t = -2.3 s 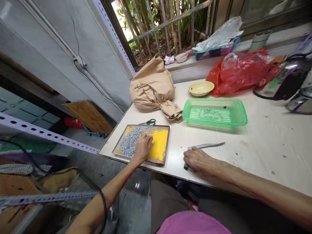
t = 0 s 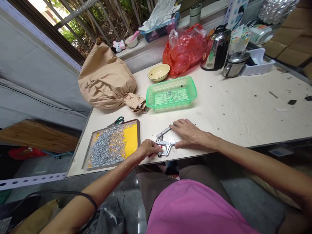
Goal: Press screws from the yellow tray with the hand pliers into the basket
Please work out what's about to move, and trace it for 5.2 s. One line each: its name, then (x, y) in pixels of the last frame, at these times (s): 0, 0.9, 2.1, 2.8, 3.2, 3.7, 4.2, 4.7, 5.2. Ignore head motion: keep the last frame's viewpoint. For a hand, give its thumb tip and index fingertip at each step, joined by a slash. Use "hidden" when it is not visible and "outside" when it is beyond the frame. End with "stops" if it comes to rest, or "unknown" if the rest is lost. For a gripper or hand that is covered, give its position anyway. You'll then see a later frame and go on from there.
silver hand pliers: (169, 141) (169, 141) (175, 137) (167, 141) (163, 142) (165, 142) (166, 139) stops
left hand: (166, 150)/(158, 154) (166, 148)/(158, 154) (178, 140)/(175, 136) (191, 164)/(191, 154) (122, 144)/(125, 143) (120, 140)/(122, 142) (158, 144)/(156, 148) (162, 146)/(156, 151) (162, 146)/(156, 152)
right hand: (176, 147)/(171, 129) (175, 143)/(174, 133) (177, 139)/(179, 135) (162, 141)/(162, 141) (155, 140)/(151, 141) (165, 120)/(160, 113) (177, 145)/(174, 144) (177, 143)/(176, 143) (173, 143)/(171, 128)

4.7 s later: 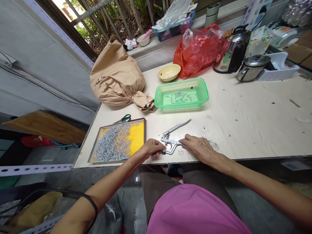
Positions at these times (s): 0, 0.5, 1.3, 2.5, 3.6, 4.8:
small silver screw: hidden hidden hidden hidden (158, 142) (167, 148)
left hand: (169, 147)/(162, 152) (169, 147)/(162, 152) (180, 149)/(175, 140) (168, 159)/(172, 156) (158, 141)/(157, 144) (169, 147)/(166, 151)
right hand: (184, 146)/(183, 145) (180, 144)/(179, 129) (184, 141)/(180, 138) (165, 146)/(164, 146) (181, 143)/(181, 144) (182, 145)/(180, 126)

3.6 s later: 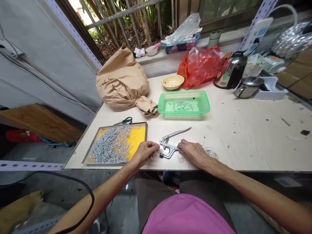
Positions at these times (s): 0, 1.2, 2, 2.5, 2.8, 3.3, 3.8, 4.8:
silver hand pliers: (173, 145) (176, 146) (181, 145) (182, 143) (175, 147) stops
small silver screw: (159, 147) (167, 154) hidden hidden (165, 154) (169, 133) (173, 110) hidden
left hand: (160, 146)/(158, 149) (170, 153)/(166, 158) (182, 151)/(181, 141) (182, 148)/(180, 142) (187, 160)/(192, 154) (171, 171)/(175, 167) (131, 149)/(131, 153) (169, 153)/(162, 157)
right hand: (181, 151)/(181, 152) (182, 152)/(181, 134) (186, 150)/(184, 143) (185, 148)/(184, 141) (188, 135)/(187, 136) (165, 154)/(165, 156) (174, 110)/(173, 111) (187, 152)/(186, 154)

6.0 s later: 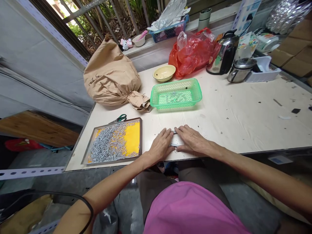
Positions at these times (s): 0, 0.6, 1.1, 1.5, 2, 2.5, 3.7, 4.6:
silver hand pliers: (174, 140) (176, 137) (170, 139) (168, 139) (167, 141) (168, 139) (170, 138) (174, 137)
small silver screw: hidden hidden (161, 147) (160, 132) (160, 111) hidden hidden hidden
left hand: (174, 149)/(175, 135) (179, 138)/(175, 137) (186, 153)/(189, 146) (162, 153)/(164, 150) (132, 127)/(133, 129) (135, 129)/(135, 132) (164, 146)/(158, 151) (174, 145)/(176, 131)
right hand: (177, 148)/(175, 134) (177, 138)/(181, 137) (182, 124)/(183, 125) (163, 148)/(164, 148) (161, 111)/(160, 112) (176, 142)/(175, 141) (178, 144)/(175, 129) (179, 145)/(178, 132)

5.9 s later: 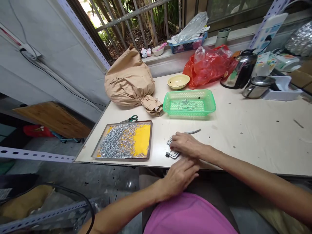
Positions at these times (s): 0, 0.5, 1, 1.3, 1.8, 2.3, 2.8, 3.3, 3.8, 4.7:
silver hand pliers: (180, 146) (176, 148) (178, 147) (179, 146) (182, 145) (182, 144) (181, 145) (186, 144) (189, 142) (180, 144)
small silver screw: hidden hidden hidden (159, 137) (173, 152) (173, 153) (172, 153) hidden hidden hidden
left hand: (197, 177)/(201, 171) (138, 130)/(140, 130) (139, 126)/(141, 129) (158, 136)/(157, 138) (176, 149)/(171, 154) (175, 152)/(171, 156) (172, 150)/(169, 156) (188, 151)/(188, 139) (189, 144)/(186, 142) (181, 166)/(184, 164)
right hand: (176, 148)/(176, 150) (169, 152)/(167, 154) (182, 121)/(179, 117) (188, 154)/(188, 154) (191, 149)/(191, 151) (189, 153)/(187, 140) (188, 151)/(186, 137) (191, 152)/(190, 139) (189, 143)/(192, 142) (173, 154)/(174, 155)

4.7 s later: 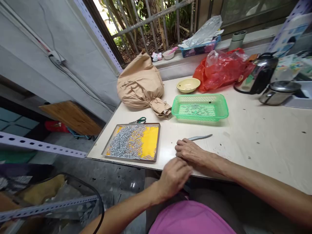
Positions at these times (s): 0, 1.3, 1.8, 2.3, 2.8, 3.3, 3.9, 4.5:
silver hand pliers: (189, 148) (190, 148) (191, 147) (187, 146) (185, 145) (189, 148) (195, 148) (197, 147)
left hand: (189, 172)/(193, 169) (182, 150)/(178, 154) (182, 152)/(177, 156) (182, 151)/(173, 155) (181, 149)/(171, 154) (183, 152)/(175, 158) (194, 155)/(197, 144) (198, 150)/(196, 146)
right hand: (181, 158)/(182, 159) (198, 155)/(197, 156) (197, 155)/(198, 156) (195, 156)/(194, 141) (192, 153)/(193, 136) (196, 154)/(195, 143) (199, 155)/(196, 141) (200, 150)/(202, 148)

